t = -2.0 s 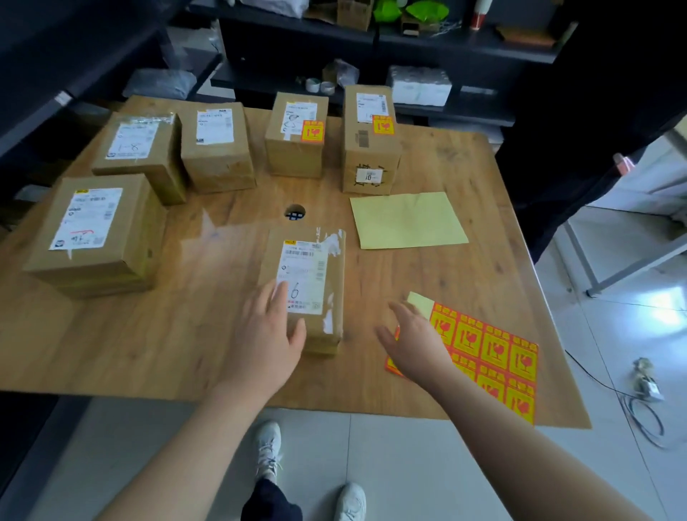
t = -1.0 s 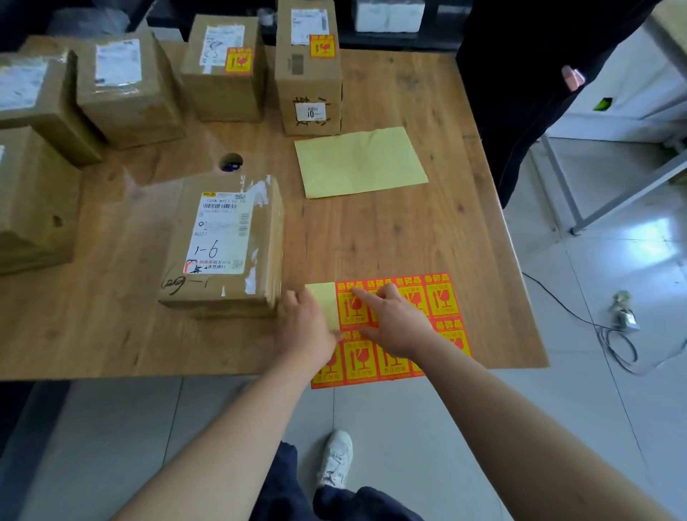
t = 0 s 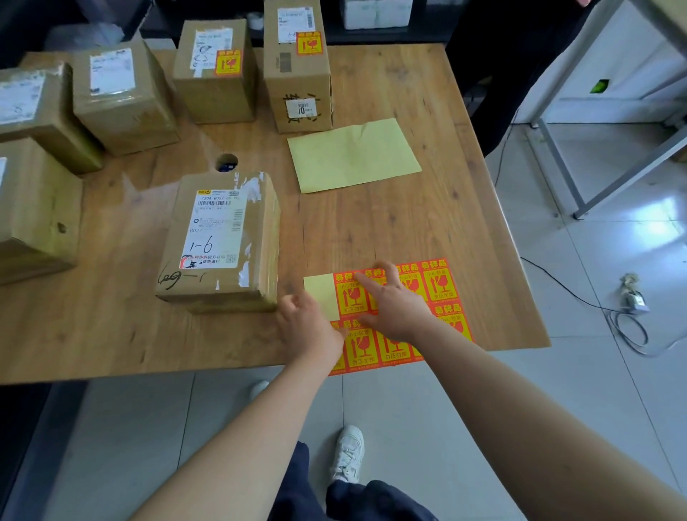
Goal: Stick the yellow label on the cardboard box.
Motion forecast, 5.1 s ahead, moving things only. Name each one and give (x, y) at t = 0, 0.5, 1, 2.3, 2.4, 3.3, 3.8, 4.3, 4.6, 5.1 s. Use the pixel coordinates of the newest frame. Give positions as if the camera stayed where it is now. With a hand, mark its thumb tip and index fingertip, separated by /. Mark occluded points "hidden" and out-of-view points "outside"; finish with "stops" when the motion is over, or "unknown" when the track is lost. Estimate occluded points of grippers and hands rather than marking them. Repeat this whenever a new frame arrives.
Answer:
sheet of yellow-red fragile labels: (386, 317) (385, 316) (386, 323) (388, 286) (389, 286) (373, 292) stops
yellow-red fragile label: (351, 293) (351, 293) (351, 293) (356, 272) (357, 272) (380, 270) (309, 266) (153, 250) (126, 241) (121, 242)
left hand: (343, 323)/(307, 298) (349, 312)/(320, 277) (340, 278)/(341, 283) (345, 278)/(353, 273) (346, 277)/(354, 274) (369, 296)/(349, 279) (313, 270)/(314, 282) (231, 268)/(236, 269) (218, 262)/(224, 267) (226, 265)/(211, 257)
right hand: (355, 313)/(356, 267) (363, 305)/(363, 267) (361, 277)/(361, 263) (353, 272)/(353, 274) (357, 272)/(354, 277) (397, 263)/(392, 271) (350, 253)/(350, 258) (266, 262)/(268, 274) (252, 259)/(255, 276) (253, 254)/(253, 272)

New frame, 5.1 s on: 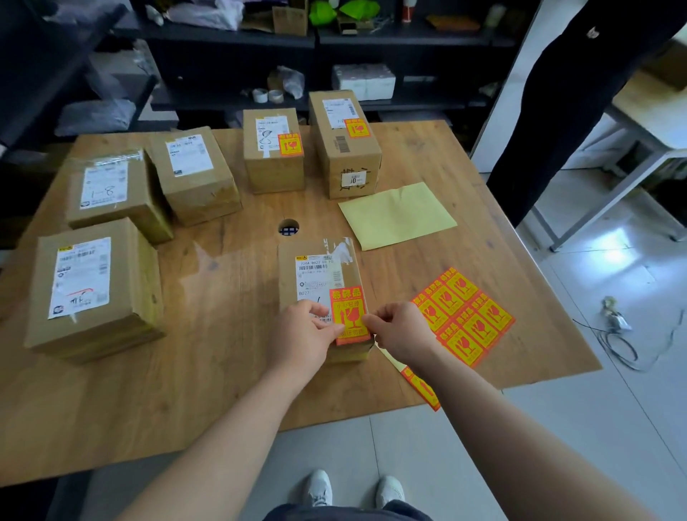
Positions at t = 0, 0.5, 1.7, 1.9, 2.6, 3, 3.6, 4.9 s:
cardboard box marked 1-6: (319, 290) (319, 290) (319, 290) (319, 290) (319, 290) (319, 290) (317, 272) (301, 209)
yellow-red fragile label: (350, 315) (352, 317) (350, 318) (350, 318) (351, 318) (349, 319) (346, 287) hidden
left hand: (343, 322)/(330, 317) (346, 325)/(332, 320) (335, 333)/(339, 310) (335, 328)/(336, 300) (338, 322)/(330, 288) (340, 329)/(330, 298) (297, 298)/(280, 293) (179, 179)/(167, 173)
right hand: (364, 311)/(365, 327) (366, 315)/(366, 332) (361, 317)/(356, 311) (359, 319)/(354, 296) (357, 326)/(354, 291) (359, 330)/(348, 300) (355, 286)/(353, 291) (231, 164)/(239, 158)

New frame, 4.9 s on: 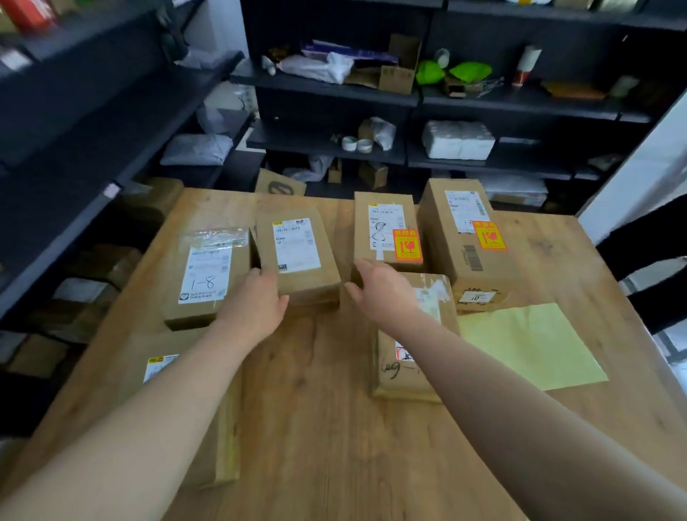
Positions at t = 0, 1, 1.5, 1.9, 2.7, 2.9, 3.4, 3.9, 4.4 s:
cardboard box with white shipping label: (297, 261) (304, 364) outside outside outside stops
left hand: (288, 290)/(274, 277) (292, 417)/(264, 376) outside outside outside outside outside/(527, 517) outside outside
right hand: (348, 280)/(356, 269) (338, 410)/(347, 379) outside outside outside/(596, 514) outside/(567, 483) outside/(575, 492) outside outside

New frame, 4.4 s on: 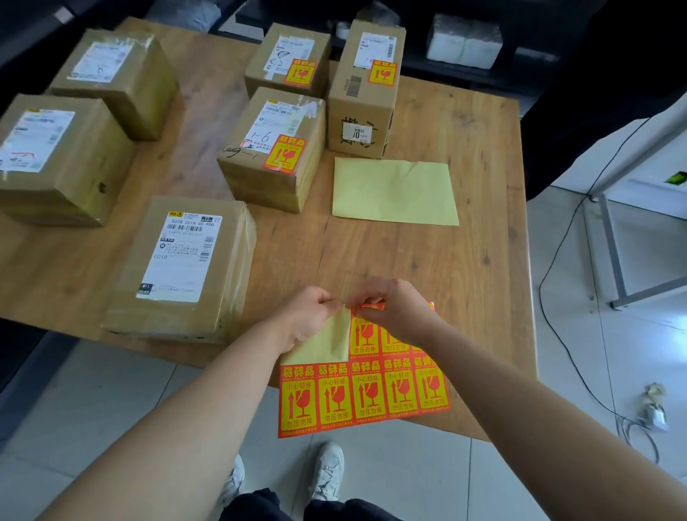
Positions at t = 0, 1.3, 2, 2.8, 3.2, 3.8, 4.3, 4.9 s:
sheet of yellow-red fragile labels: (363, 368) (348, 386) (348, 380) (347, 384) (349, 389) (345, 393) (353, 372) (368, 378)
yellow-red fragile label: (365, 332) (358, 353) (359, 347) (359, 352) (359, 358) (357, 359) (363, 341) (395, 351)
left hand: (343, 299)/(342, 310) (344, 313)/(343, 323) (348, 317)/(344, 319) (346, 318)/(346, 324) (345, 320)/(343, 328) (336, 322)/(335, 341) (310, 317)/(315, 310) (348, 386)/(336, 354)
right hand: (360, 314)/(348, 306) (359, 333)/(358, 329) (357, 327)/(349, 318) (354, 331)/(350, 327) (359, 333)/(356, 333) (358, 340)/(356, 338) (380, 346)/(380, 344) (417, 330)/(416, 336)

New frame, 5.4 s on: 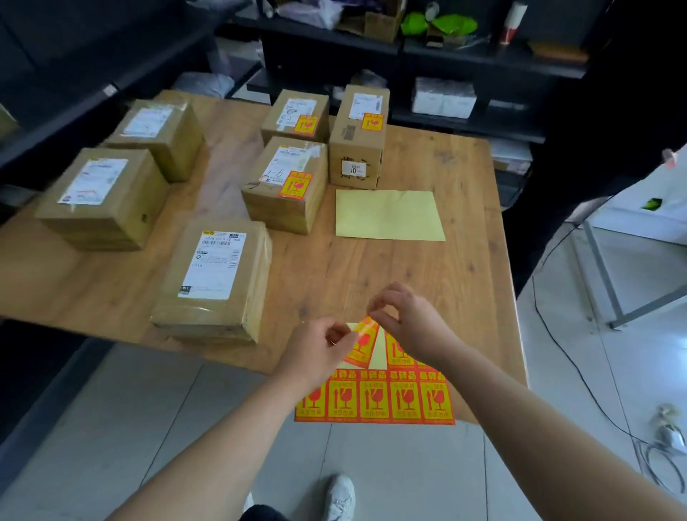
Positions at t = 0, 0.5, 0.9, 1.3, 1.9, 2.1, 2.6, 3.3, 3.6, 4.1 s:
yellow-red fragile label: (362, 343) (255, 306) (217, 296) (226, 293) stops
left hand: (360, 331)/(353, 338) (243, 306)/(247, 314) (208, 298)/(198, 288) (217, 291)/(200, 281) (222, 296)/(198, 285) (223, 297)/(199, 285) (220, 301)/(205, 294) (222, 304)/(229, 268) (206, 310)/(215, 282) (216, 302)/(231, 275)
right hand: (371, 311)/(368, 314) (275, 301)/(277, 320) (236, 294)/(241, 315) (246, 293)/(247, 313) (244, 293)/(242, 305) (244, 293)/(242, 305) (244, 295)/(255, 295) (229, 302)/(245, 268) (230, 311)/(250, 275) (227, 310)/(238, 275)

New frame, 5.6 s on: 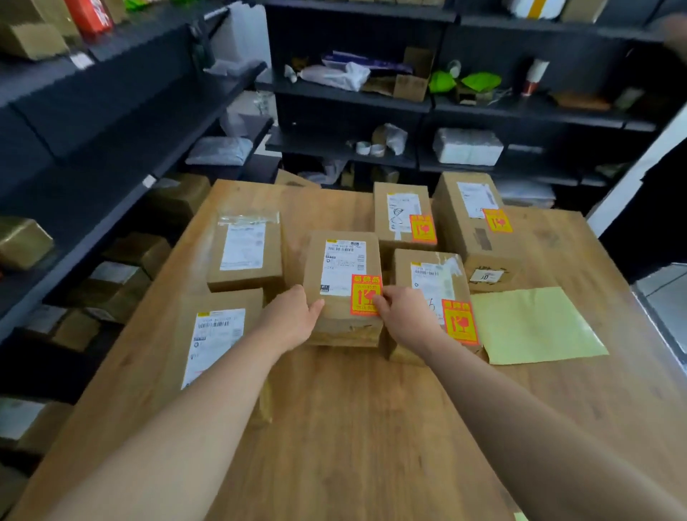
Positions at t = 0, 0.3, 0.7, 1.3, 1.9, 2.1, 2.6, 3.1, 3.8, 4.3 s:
cardboard box marked 1-8: (247, 252) (247, 252) (247, 252) (249, 249) (287, 230) (352, 304) (467, 496) (450, 489) (446, 486) (446, 486)
left hand: (320, 295)/(305, 304) (317, 302)/(303, 306) (259, 252)/(246, 250) (230, 260)/(222, 259) (259, 264)/(256, 246) (332, 365)/(324, 340) outside outside/(397, 503) outside outside/(586, 518)
right hand: (371, 291)/(374, 305) (367, 299)/(371, 308) (312, 255)/(318, 253) (263, 253)/(278, 254) (313, 245)/(329, 223) (395, 332)/(405, 300) outside/(535, 518) outside/(505, 498) outside/(646, 512) outside/(607, 495)

